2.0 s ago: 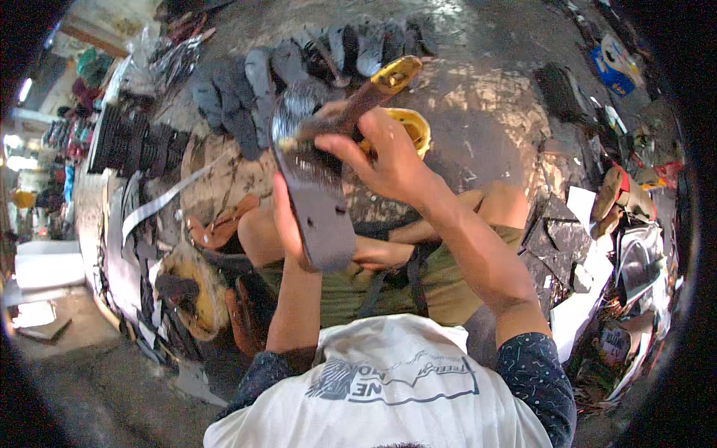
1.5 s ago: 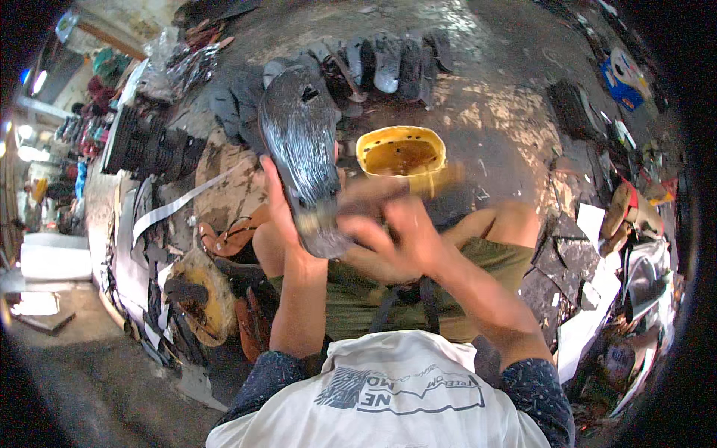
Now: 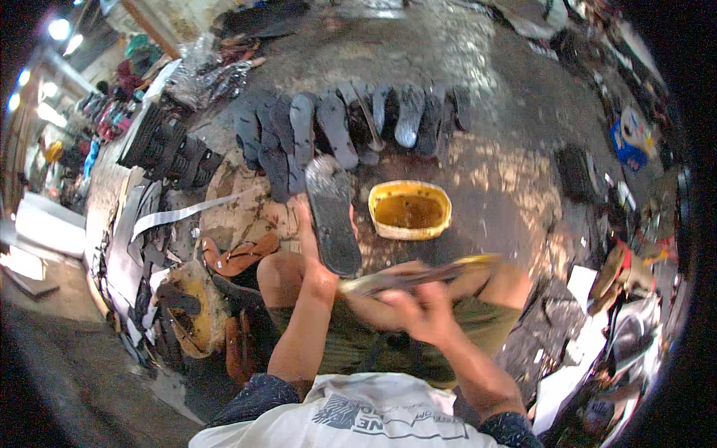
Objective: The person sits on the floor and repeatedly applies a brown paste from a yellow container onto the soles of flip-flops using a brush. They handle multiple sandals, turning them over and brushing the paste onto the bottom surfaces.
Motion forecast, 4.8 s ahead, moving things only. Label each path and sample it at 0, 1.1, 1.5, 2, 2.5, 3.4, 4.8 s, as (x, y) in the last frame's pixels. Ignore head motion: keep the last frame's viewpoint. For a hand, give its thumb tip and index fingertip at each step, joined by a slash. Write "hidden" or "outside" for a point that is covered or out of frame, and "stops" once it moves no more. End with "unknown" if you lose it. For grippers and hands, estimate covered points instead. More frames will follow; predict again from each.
wooden brush with yellow handle tip: (414, 276) (508, 175) (547, 185) (475, 176) (410, 196) (383, 215) (367, 185)
flip-flop with dark sole: (333, 216) (308, 124) stops
orange flip-flop with dark sole: hidden (187, 334) (186, 310) (256, 288) (273, 262) (356, 246) (356, 240)
left hand: (302, 203)/(339, 195) (221, 294)/(212, 296) (193, 331)/(182, 332) (261, 315)/(237, 298) (280, 290)/(264, 261) (318, 235)/(352, 223) (310, 218)/(335, 196)
right hand: (396, 290)/(400, 269) (495, 184)/(512, 178) (503, 196)/(507, 177) (461, 183)/(467, 177) (409, 206)/(412, 195) (370, 235)/(377, 213) (352, 242)/(361, 219)

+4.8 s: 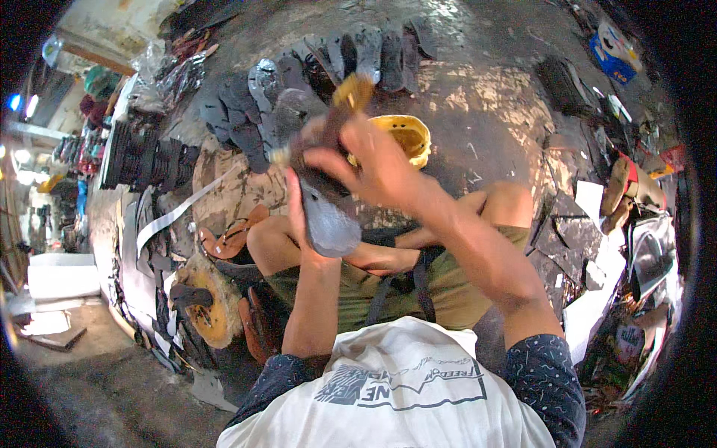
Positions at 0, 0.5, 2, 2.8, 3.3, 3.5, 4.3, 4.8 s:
wooden brush with yellow handle tip: (325, 123) (349, 124) (354, 121) (373, 98) (456, 182) (519, 167) (529, 101) (445, 103)
orange flip-flop with dark sole: (316, 179) (302, 168) (312, 174) (321, 188) (296, 153) (247, 101) (232, 98) (232, 98)
flip-flop with dark grey sole: (192, 296) (192, 296) (192, 296) (192, 296) (192, 296) (192, 296) (175, 290) (190, 294)
left hand: (278, 172)/(299, 144) (267, 166)/(286, 136) (259, 168)/(303, 128) (283, 202)/(322, 169) (268, 151)/(288, 137) (229, 109)/(243, 95) (192, 276)/(186, 285) (206, 290)/(198, 299)
right hand: (322, 186)/(328, 160) (333, 178)/(336, 154) (343, 189)/(341, 166) (350, 136)/(359, 115) (422, 206)/(423, 187) (490, 173)/(494, 159) (511, 124)/(515, 99) (425, 116)/(427, 110)

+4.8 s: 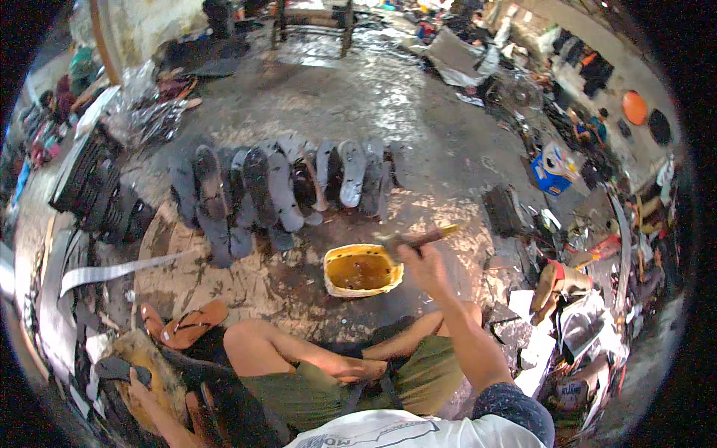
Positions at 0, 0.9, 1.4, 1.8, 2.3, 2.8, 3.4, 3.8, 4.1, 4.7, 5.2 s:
wooden brush with yellow handle tip: (417, 240) (509, 233) (360, 307) (397, 262) (359, 324) (340, 349) (364, 302) (392, 312) (393, 193) (359, 361) (488, 310)
flip-flop with dark grey sole: (123, 371) (222, 346) (318, 331) (326, 336) (299, 315) (292, 298) (300, 290) (313, 292) (336, 317) (286, 290) (298, 184)
left hand: (138, 368)/(127, 375) (213, 353)/(216, 337) (282, 325)/(310, 303) (280, 347)/(304, 314) (255, 310)/(286, 281) (257, 284)/(292, 266) (270, 282)/(297, 254) (283, 289)/(317, 270) (316, 323)/(309, 290) (260, 279)/(289, 262) (277, 190)/(292, 181)
right hand: (399, 250)/(399, 243) (491, 232)/(486, 225) (337, 326)/(341, 304) (365, 282)/(375, 259) (333, 352)/(330, 334) (331, 362)/(330, 343) (342, 328)/(344, 304) (360, 345)/(364, 319) (364, 229)/(376, 215) (336, 374)/(336, 354) (462, 310)/(466, 298)

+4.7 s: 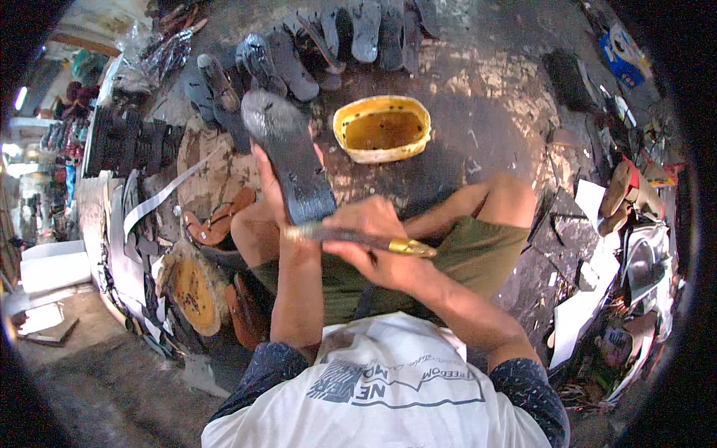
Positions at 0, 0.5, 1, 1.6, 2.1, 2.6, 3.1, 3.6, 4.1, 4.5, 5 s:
wooden brush with yellow handle tip: (358, 239) (544, 192) (525, 135) (400, 103) (361, 128) (402, 158) (243, 181) (263, 157) (357, 101) (430, 70) (496, 51)
flip-flop with dark grey sole: (289, 159) (300, 49) (295, 48) stops
orange flip-flop with dark sole: hidden hidden (241, 264) (228, 267) (292, 229) (311, 164) (103, 293) (142, 154) (174, 145) (371, 161) (338, 91)
left hand: (253, 151)/(287, 128) (273, 62)/(290, 49) (172, 229)/(195, 227) (225, 265)/(216, 267) (303, 167)/(298, 146) (314, 159)/(314, 138) (195, 217)/(199, 177) (193, 240)/(176, 197) (186, 197)/(164, 182) (289, 208)/(288, 181) (271, 139)/(317, 129)
right hand: (330, 253)/(327, 228) (507, 183)/(513, 168) (509, 147)/(511, 132) (383, 114)/(389, 105) (348, 146)/(333, 153) (411, 141)/(385, 147) (250, 146)/(228, 163) (274, 160)/(263, 139) (300, 121)/(258, 132) (325, 101)/(291, 101) (489, 47)/(475, 40)

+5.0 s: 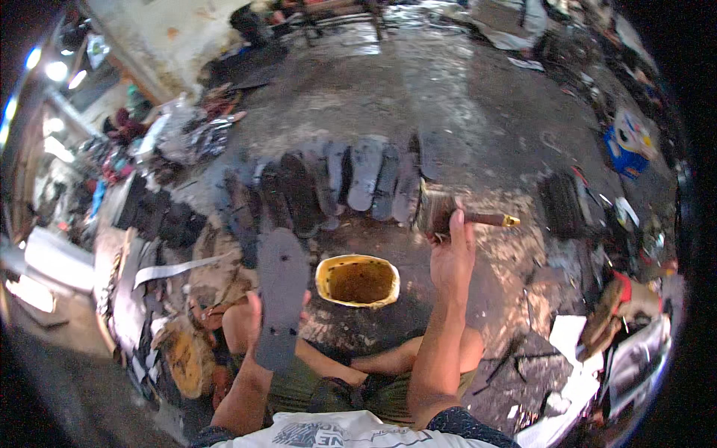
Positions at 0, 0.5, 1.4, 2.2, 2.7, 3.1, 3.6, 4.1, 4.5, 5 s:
wooden brush with yellow handle tip: (462, 217) (355, 264) (312, 319) (304, 315) (304, 310) (311, 269) (266, 280) (308, 325) (362, 338) (323, 333)
orange flip-flop with dark sole: (281, 297) (232, 319) (280, 327) (276, 326) (269, 313) (273, 306) (279, 323) (251, 288) (242, 283) (279, 298)
left hand: (251, 293)/(292, 285) (219, 317)/(247, 303) (262, 319)/(292, 301) (253, 326)/(277, 303) (243, 308)/(273, 287) (238, 296)/(262, 274) (239, 298)/(268, 281) (224, 285)/(253, 265) (208, 282)/(244, 260) (244, 303)/(279, 286)
right hand: (452, 216)/(444, 204) (356, 275)/(359, 265) (287, 327)/(301, 309) (281, 318)/(287, 301) (281, 342)/(287, 318) (283, 318)/(294, 305) (258, 333)/(266, 314) (274, 355)/(287, 329) (311, 339)/(326, 317) (293, 349)/(297, 330)

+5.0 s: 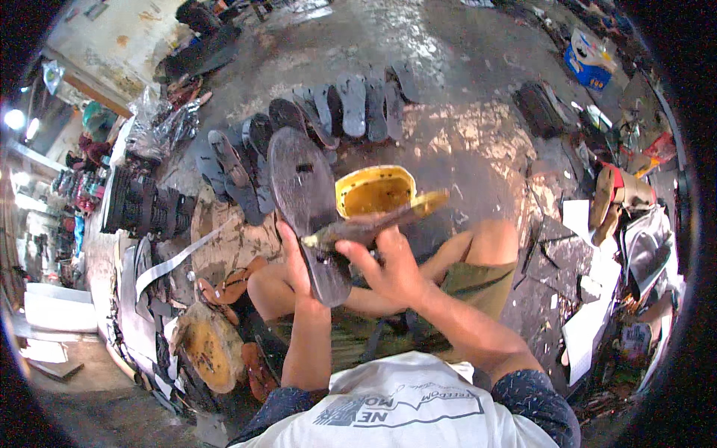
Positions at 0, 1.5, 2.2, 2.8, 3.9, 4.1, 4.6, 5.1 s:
wooden brush with yellow handle tip: (373, 222) (498, 185) (404, 174) (481, 137) (355, 179) (328, 155) (332, 160) (352, 264)
orange flip-flop with dark sole: (310, 215) hidden hidden (322, 109) stops
orange flip-flop with dark sole: hidden hidden (268, 359) (265, 307) (305, 266) (310, 272) (312, 262) (271, 225)
left hand: (276, 227)/(308, 202) (197, 257)/(214, 257) (263, 379)/(257, 368) (285, 321)/(244, 308) (273, 281)/(299, 252) (269, 283)/(296, 252) (280, 271)/(303, 243) (242, 231)/(271, 204)
right hand: (345, 250)/(345, 229) (476, 191)/(490, 184) (404, 186)/(413, 173) (472, 150)/(475, 139) (329, 212)/(335, 190) (309, 197)/(320, 174) (311, 208)/(323, 180) (326, 293)/(323, 265)

